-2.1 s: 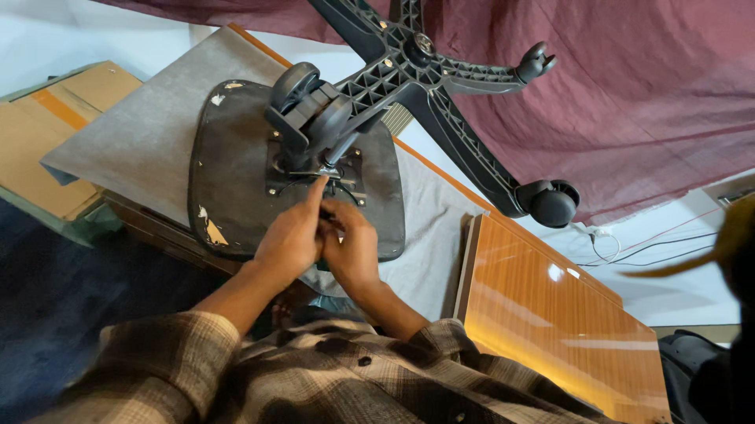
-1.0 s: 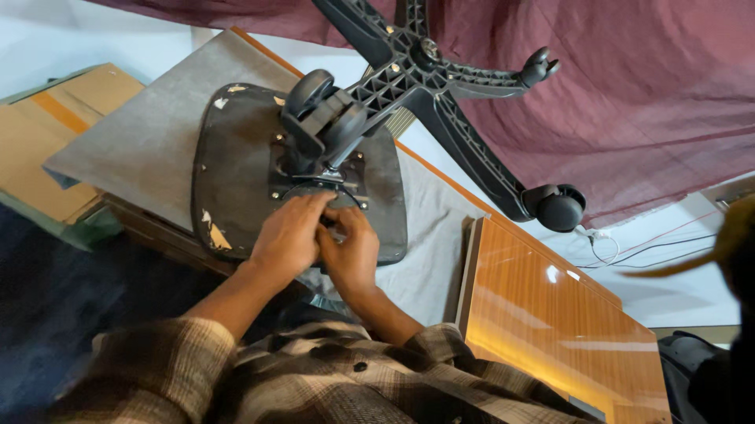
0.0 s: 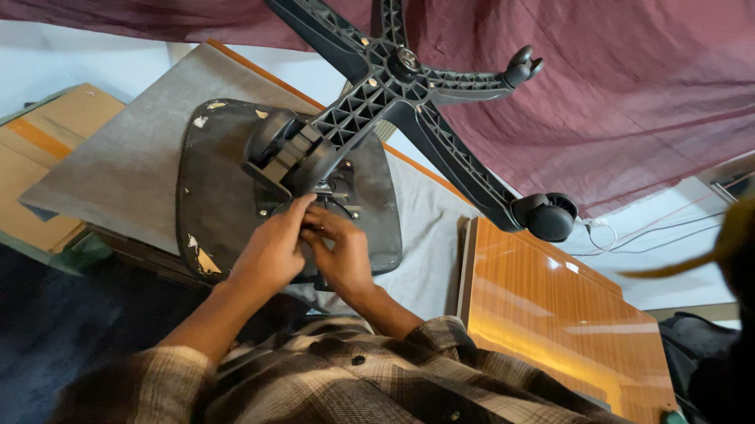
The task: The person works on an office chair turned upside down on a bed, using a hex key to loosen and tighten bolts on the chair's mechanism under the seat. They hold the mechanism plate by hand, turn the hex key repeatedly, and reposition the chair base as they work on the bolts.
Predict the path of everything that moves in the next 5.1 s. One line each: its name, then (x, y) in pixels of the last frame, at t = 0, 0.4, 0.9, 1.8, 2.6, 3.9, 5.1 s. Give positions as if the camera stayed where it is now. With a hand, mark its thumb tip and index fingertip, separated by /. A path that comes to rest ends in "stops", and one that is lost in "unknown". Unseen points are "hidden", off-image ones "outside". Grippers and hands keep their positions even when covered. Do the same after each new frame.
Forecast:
left hand: (299, 241)/(310, 196) (308, 245)/(316, 219) (298, 251)/(309, 220) (305, 250)/(322, 211) (302, 233)/(307, 200) (304, 238)/(315, 206) (298, 235)/(306, 200)
right hand: (305, 232)/(302, 214) (313, 230)/(325, 226) (302, 240)/(314, 227) (313, 237)/(321, 227) (305, 228)/(313, 217) (304, 232)/(305, 218) (302, 229)/(300, 211)

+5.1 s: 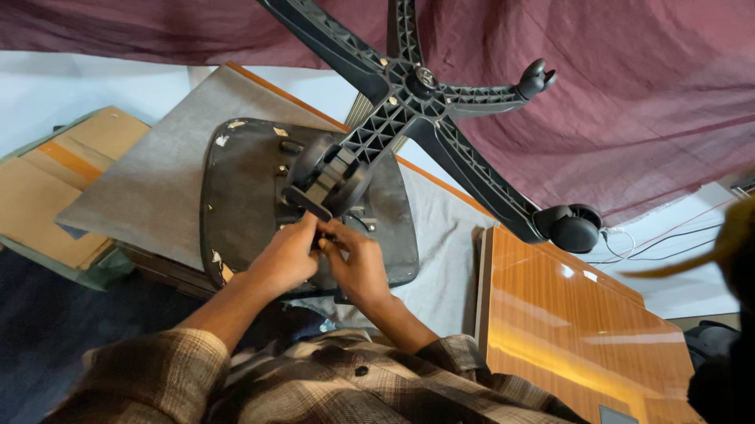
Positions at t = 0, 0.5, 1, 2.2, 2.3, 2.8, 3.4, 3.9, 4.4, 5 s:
black-handled screwdriver: (320, 239) (328, 236) (323, 235) (339, 242) (335, 237) (333, 237) (330, 234) (336, 240) (332, 246) (328, 249)
left hand: (317, 248)/(324, 213) (325, 242)/(324, 229) (312, 245)/(311, 225) (324, 246)/(322, 198) (323, 244)/(318, 191) (332, 244)/(334, 216) (331, 251)/(334, 229) (332, 254)/(334, 239) (329, 254)/(341, 223) (316, 263)/(329, 232)
right hand: (321, 243)/(320, 224) (326, 238)/(327, 222) (319, 241)/(332, 232) (333, 239)/(336, 232) (331, 237)/(330, 228) (327, 239)/(330, 231) (326, 237)/(333, 235) (331, 242)/(343, 243) (324, 250)/(323, 240) (320, 252)/(326, 238)

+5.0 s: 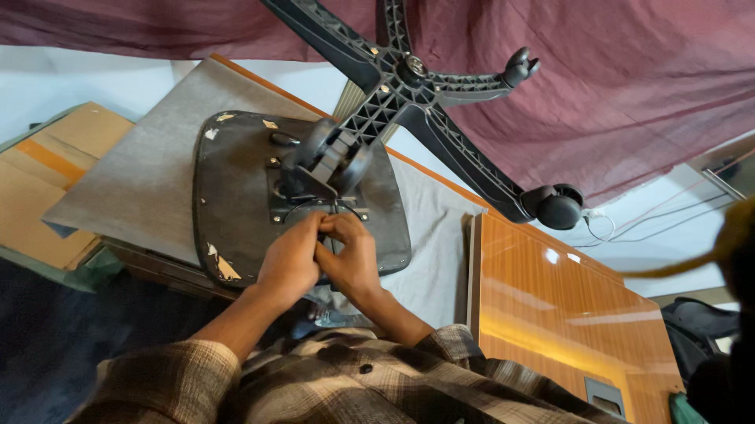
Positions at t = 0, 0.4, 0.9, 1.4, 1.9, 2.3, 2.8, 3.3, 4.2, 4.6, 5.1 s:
black-handled screwdriver: (323, 238) (326, 241) (319, 238) (316, 232) (323, 233) (325, 235) (326, 233) (325, 236) (343, 228) (351, 224) (327, 229)
left hand: (311, 253)/(324, 222) (318, 253)/(329, 225) (310, 251)/(316, 212) (318, 239)/(314, 202) (317, 246)/(323, 221) (321, 247)/(324, 218) (313, 241)/(315, 229) (314, 248)/(321, 233) (366, 219)/(290, 153) (308, 141)/(270, 100) (333, 246)/(325, 221)
right hand: (315, 241)/(321, 227) (317, 244)/(324, 234) (310, 243)/(320, 232) (318, 226)/(319, 217) (317, 236)/(327, 226) (324, 235)/(330, 224) (321, 232)/(328, 222) (322, 237)/(329, 230) (352, 224)/(359, 207) (362, 227)/(371, 204) (327, 232)/(333, 212)

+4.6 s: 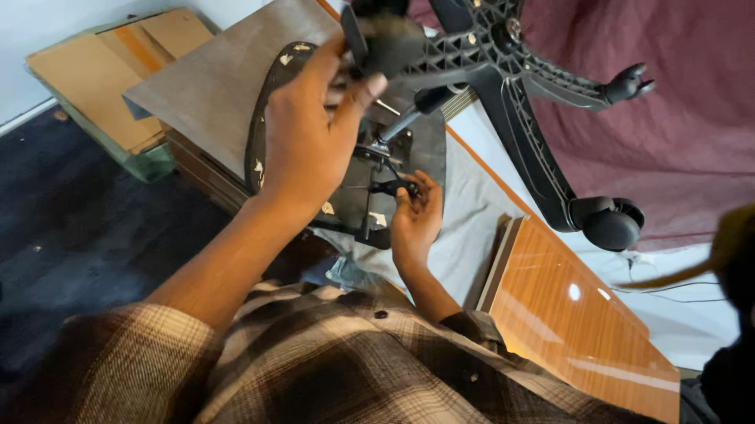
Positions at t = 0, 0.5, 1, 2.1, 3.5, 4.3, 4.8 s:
black-handled screwdriver: (392, 187) (368, 183) (285, 177) (257, 161) (283, 153) (287, 159) (289, 151)
left hand: (381, 79)/(356, 27) (368, 202)/(368, 176) (308, 184)/(291, 168) (272, 170)/(261, 153) (295, 166)/(283, 142) (298, 175)/(293, 147) (294, 170)/(285, 147)
right hand: (401, 193)/(417, 174) (368, 186)/(378, 169) (365, 181)/(368, 168) (268, 180)/(263, 181) (255, 188)/(253, 184) (265, 192)/(265, 185) (256, 190)/(259, 184)

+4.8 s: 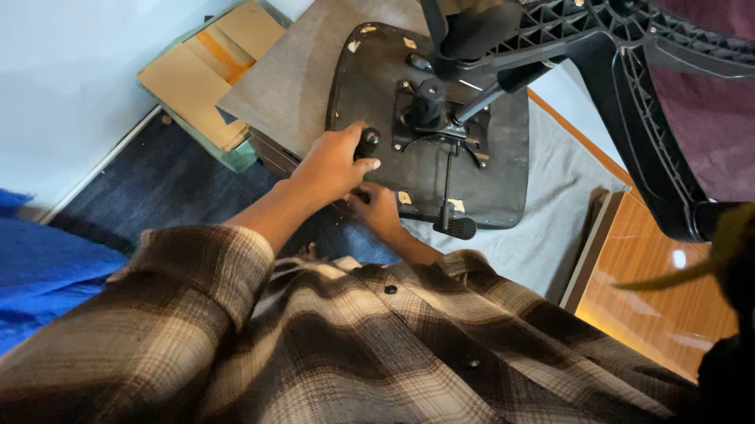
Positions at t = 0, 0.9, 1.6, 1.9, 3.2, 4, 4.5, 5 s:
black-handled screwdriver: (367, 145) (386, 173) (387, 162) (385, 152) (388, 162) (384, 159) (385, 167) (387, 169)
left hand: (374, 165)/(363, 141) (389, 190)/(395, 166) (382, 177)/(396, 126) (385, 161)/(386, 119) (382, 178)/(398, 111) (382, 172)/(390, 140) (372, 171)/(385, 124) (377, 174)/(391, 124)
right hand: (338, 185)/(340, 179) (393, 177)/(389, 154) (390, 171)/(387, 146) (378, 160)/(392, 143) (385, 165)/(389, 148) (377, 164)/(387, 150) (373, 167)/(380, 151) (376, 169)/(382, 154)

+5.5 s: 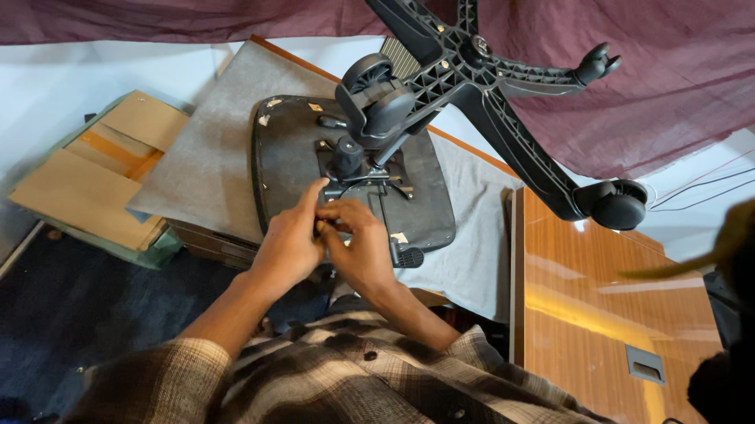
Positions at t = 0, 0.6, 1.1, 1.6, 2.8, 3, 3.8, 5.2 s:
left hand: (321, 233)/(324, 185) (319, 239)/(327, 193) (330, 246)/(337, 203) (319, 242)/(329, 209) (324, 234)/(322, 189) (320, 238)/(319, 177) (317, 237)/(320, 200) (317, 243)/(313, 170)
right hand: (319, 227)/(321, 209) (315, 228)/(326, 215) (321, 229)/(327, 218) (317, 235)/(314, 226) (319, 231)/(331, 213) (319, 233)/(317, 203) (320, 234)/(328, 212) (316, 233)/(323, 212)

